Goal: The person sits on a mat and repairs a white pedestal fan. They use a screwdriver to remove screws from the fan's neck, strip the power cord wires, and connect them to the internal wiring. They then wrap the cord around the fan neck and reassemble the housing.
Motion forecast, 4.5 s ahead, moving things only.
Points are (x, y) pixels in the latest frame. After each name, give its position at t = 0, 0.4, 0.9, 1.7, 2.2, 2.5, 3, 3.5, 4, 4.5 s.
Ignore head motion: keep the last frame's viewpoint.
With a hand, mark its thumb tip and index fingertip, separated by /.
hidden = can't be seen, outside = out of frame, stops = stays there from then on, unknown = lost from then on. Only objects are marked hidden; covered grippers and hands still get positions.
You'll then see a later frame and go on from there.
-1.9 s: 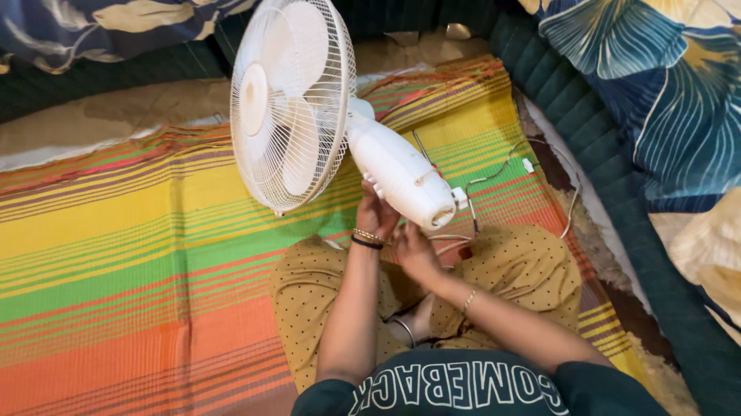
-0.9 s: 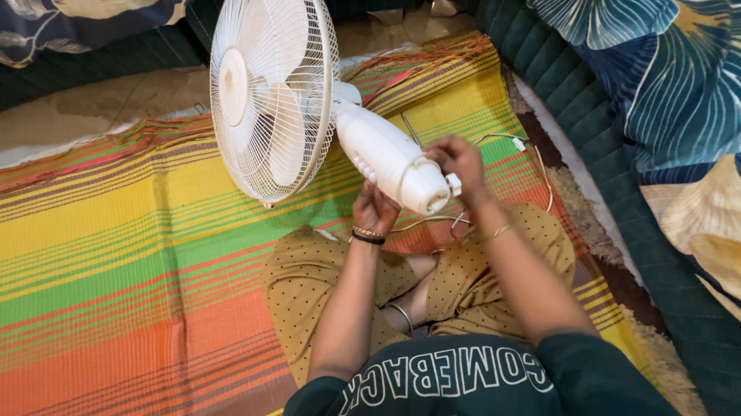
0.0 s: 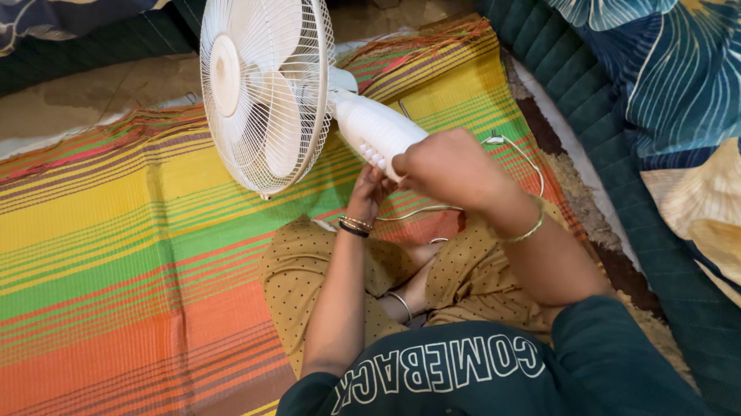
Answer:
white pedestal fan: (315, 104) (314, 103) (320, 105) (314, 107) (329, 95) (327, 98) (320, 95) (327, 85) (333, 81) (321, 87)
white power cord with plug: (438, 196) (440, 174) (442, 178) (443, 143) (432, 132) (434, 128) (447, 133) (450, 133) (438, 161) (437, 169)
left hand: (376, 168)/(385, 155) (403, 190)/(388, 151) (411, 185)/(399, 156) (364, 181)/(377, 159) (373, 181)/(381, 148) (390, 172)/(377, 146) (396, 176)/(382, 148) (396, 172)/(388, 147) (391, 174)/(386, 149) (360, 185)/(358, 152)
right hand: (406, 181)/(411, 175) (442, 155)/(446, 148) (437, 167)/(444, 157) (444, 154)/(445, 126) (432, 146)/(436, 142) (434, 140)/(437, 135) (450, 146)/(458, 139) (448, 147)/(450, 124) (425, 142)/(430, 157) (453, 171)/(445, 168)

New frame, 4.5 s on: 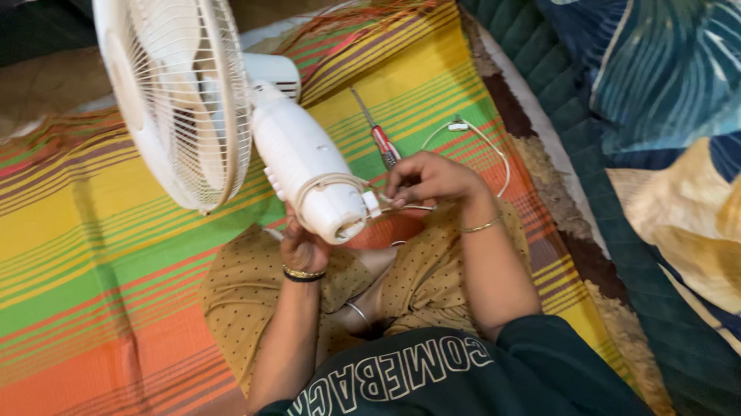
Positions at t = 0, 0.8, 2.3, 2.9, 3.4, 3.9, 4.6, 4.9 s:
white pedestal fan: (237, 113) (234, 128) (237, 166) (227, 151) (231, 151) (228, 162) (219, 159) (238, 164)
white power cord with plug: (382, 199) (379, 219) (259, 280) (214, 294) (96, 259) (112, 239) (128, 220) (105, 296)
left hand: (294, 225)/(297, 179) (290, 218)/(287, 179) (229, 316)/(204, 352) (136, 388)/(113, 395) outside unknown
right hand: (399, 201)/(391, 196) (334, 238)/(322, 276) (370, 177)/(372, 153) (389, 153)/(384, 154) (391, 165)/(386, 163) (391, 173)/(382, 167) (388, 172)/(376, 168) (394, 180)/(380, 172)

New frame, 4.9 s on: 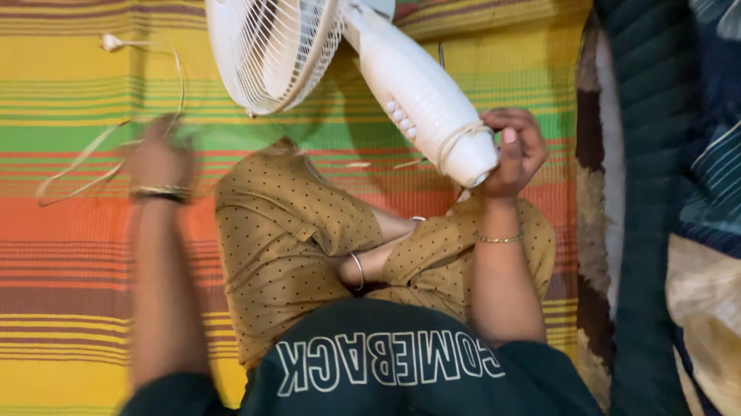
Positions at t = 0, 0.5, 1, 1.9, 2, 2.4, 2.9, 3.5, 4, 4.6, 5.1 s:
white pedestal fan: (359, 46) (404, 108) (409, 114) (391, 94) (392, 88) (350, 67) (362, 67) (390, 81) (382, 63) (385, 51) (387, 64)
white power cord with plug: (150, 133) (250, 167) (250, 167) (250, 167) (250, 167) (250, 167) (250, 167) (276, 151) (304, 148) (485, 142) (460, 164)
left hand: (184, 140)/(167, 125) (433, 171)/(439, 154) (321, 202)/(315, 198) (414, 201)/(398, 187) (413, 204)/(403, 190) (378, 226)/(377, 216) (356, 193)/(356, 192) (444, 161)/(453, 140) (301, 151)/(284, 153) (544, 115)/(506, 109) (573, 112)/(551, 104)
right hand: (507, 132)/(491, 120) (509, 139)/(489, 132) (513, 138)/(492, 133) (493, 100)/(479, 109) (494, 102)/(481, 111) (470, 96)/(471, 106) (497, 99)/(482, 114) (485, 101)/(474, 116) (506, 110)/(488, 122) (450, 129)/(469, 112) (489, 124)/(486, 109)

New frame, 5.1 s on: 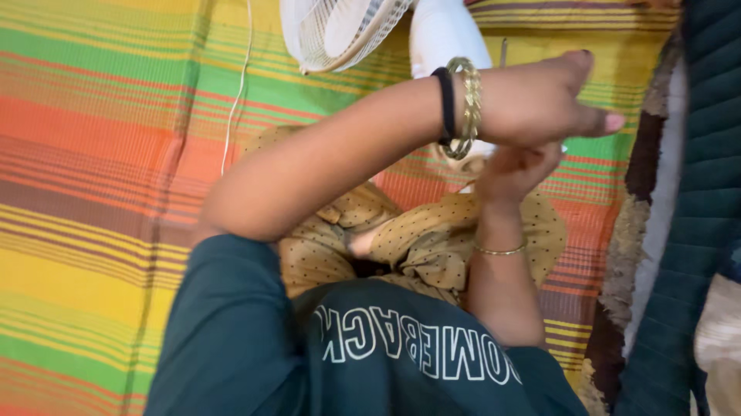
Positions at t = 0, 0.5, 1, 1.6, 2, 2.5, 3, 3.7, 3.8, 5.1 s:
white pedestal fan: (426, 32) (443, 74) (473, 82) (416, 24) (417, 18) (408, 18) (426, 19) outside outside outside
white power cord with plug: (475, 153) (431, 148) (523, 194) (496, 173) (560, 187) (510, 218) (401, 222) (434, 151) (441, 145) (485, 102)
left hand: (612, 122)/(592, 111) (392, 169)/(385, 158) (500, 268)/(517, 280) (444, 140)/(497, 134) (409, 131)/(477, 141) (410, 126)/(462, 131) (444, 152)/(430, 170) (422, 104)/(441, 138) (426, 109)/(443, 139) (429, 118)/(479, 131)
right hand: (518, 118)/(521, 104) (581, 126)/(579, 96) (621, 109)/(614, 82) (601, 119)/(584, 104) (641, 156)/(615, 152) (538, 140)/(529, 134) (402, 187)/(403, 178) (445, 170)/(450, 174) (452, 168)/(461, 170) (540, 64)/(560, 72)

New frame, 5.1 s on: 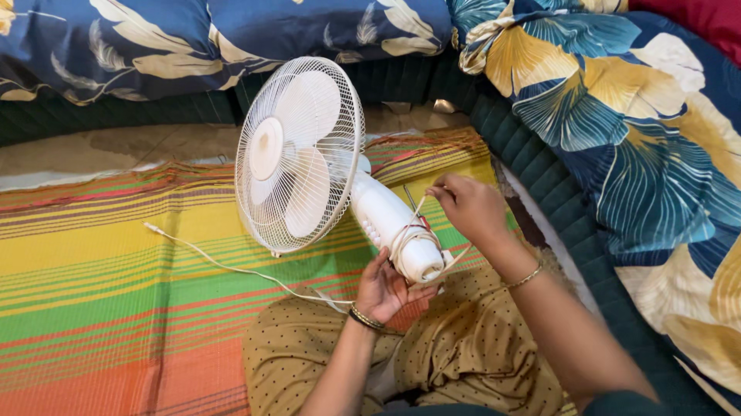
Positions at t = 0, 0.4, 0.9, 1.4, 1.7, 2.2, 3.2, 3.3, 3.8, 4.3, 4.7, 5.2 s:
white power cord with plug: (419, 220) (393, 260) (387, 300) (383, 289) (417, 259) (390, 245) (404, 258) (406, 259) (410, 252) (414, 245) (392, 234) (388, 240)
left hand: (382, 247)/(416, 240) (374, 248)/(391, 263) (389, 252)/(394, 269) (380, 242)/(390, 252) (385, 249)/(393, 255) (361, 242)/(376, 238) (375, 259)/(382, 250) (377, 259)/(385, 250) (382, 260)/(404, 258) (383, 263)/(396, 259) (384, 269)/(387, 249) (396, 275)/(381, 249)
right hand: (429, 190)/(441, 189) (399, 279)/(395, 271) (369, 290)/(366, 292) (369, 324)/(370, 316) (417, 255)/(418, 246) (405, 256)/(400, 243) (372, 324)/(392, 316) (371, 323)/(389, 318) (383, 310)/(398, 306) (438, 225)/(438, 220) (428, 225)/(424, 232) (390, 282)/(389, 276)

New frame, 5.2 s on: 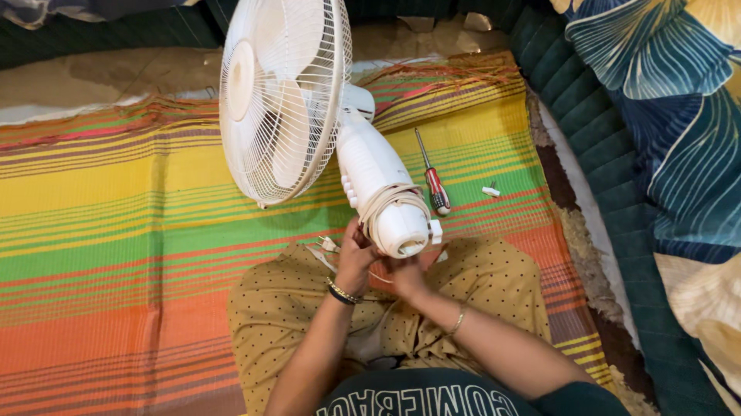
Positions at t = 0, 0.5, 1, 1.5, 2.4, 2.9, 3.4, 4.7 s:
white pedestal fan: (324, 125) (322, 128) (326, 128) (325, 130) (335, 131) (334, 142) (330, 138) (338, 142)
white power cord with plug: (388, 199) (389, 201) (388, 198) (381, 201) (376, 214) (378, 224) (403, 219) (433, 202)
left hand: (384, 247)/(374, 213) (385, 248)/(375, 212) (383, 247)/(374, 215) (381, 248)/(366, 215) (362, 247)/(349, 215) (349, 204)/(366, 189) (410, 157)/(413, 160) (429, 266)/(416, 224)
right hand: (384, 247)/(384, 239) (369, 276)/(371, 267) (447, 238)/(440, 217) (434, 243)/(435, 221) (408, 252)/(424, 205) (408, 249)/(420, 204) (402, 262)/(418, 209) (472, 216)/(440, 196)

